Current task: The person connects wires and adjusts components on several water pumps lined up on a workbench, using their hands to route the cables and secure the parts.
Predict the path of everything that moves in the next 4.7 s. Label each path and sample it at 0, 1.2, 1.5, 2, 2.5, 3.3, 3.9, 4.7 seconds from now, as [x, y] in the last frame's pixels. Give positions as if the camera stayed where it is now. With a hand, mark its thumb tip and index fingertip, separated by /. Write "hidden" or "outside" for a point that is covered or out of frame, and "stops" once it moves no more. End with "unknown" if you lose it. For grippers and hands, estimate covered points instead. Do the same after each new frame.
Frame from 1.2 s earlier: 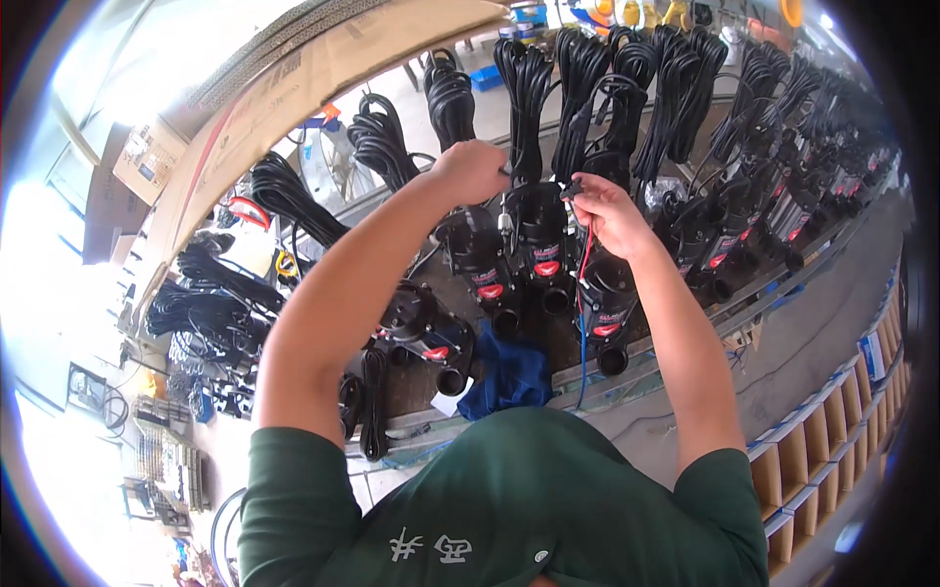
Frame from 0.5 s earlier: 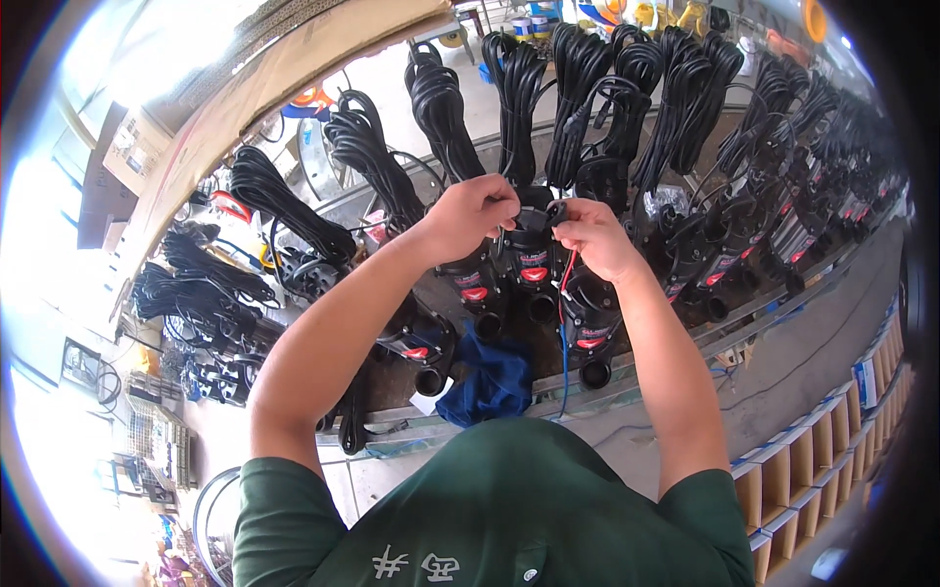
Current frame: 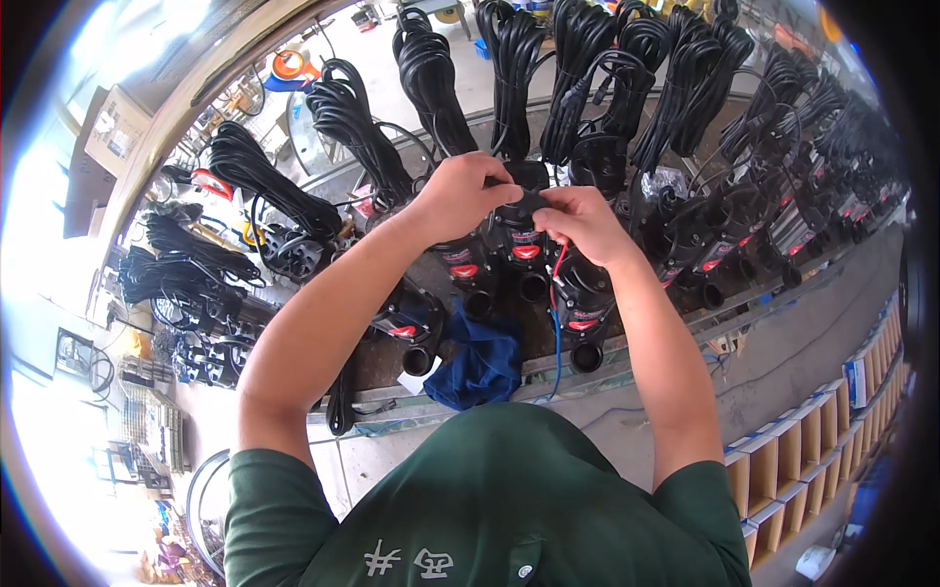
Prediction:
black test connector with red and blue wires: [540, 205] [558, 194] [565, 187] [575, 183] [569, 184] [552, 188] [553, 189] [571, 183]
black pump power cord end with plug: [514, 194] [534, 171] [546, 160] [559, 154] [556, 159] [531, 162] [534, 165] [554, 159]
left hand: [513, 195]/[503, 190] [451, 380]/[454, 367] [443, 369]/[446, 358] [422, 373]/[423, 366] [454, 369]/[452, 366] [450, 379]/[454, 369] [444, 378]/[448, 369] [390, 291]/[396, 275]
right hand: [536, 218]/[530, 218] [561, 191]/[544, 173] [548, 189]/[552, 190] [560, 183]/[567, 193] [552, 188]/[561, 191] [538, 196]/[559, 190] [537, 196]/[560, 184] [556, 191]/[564, 185]

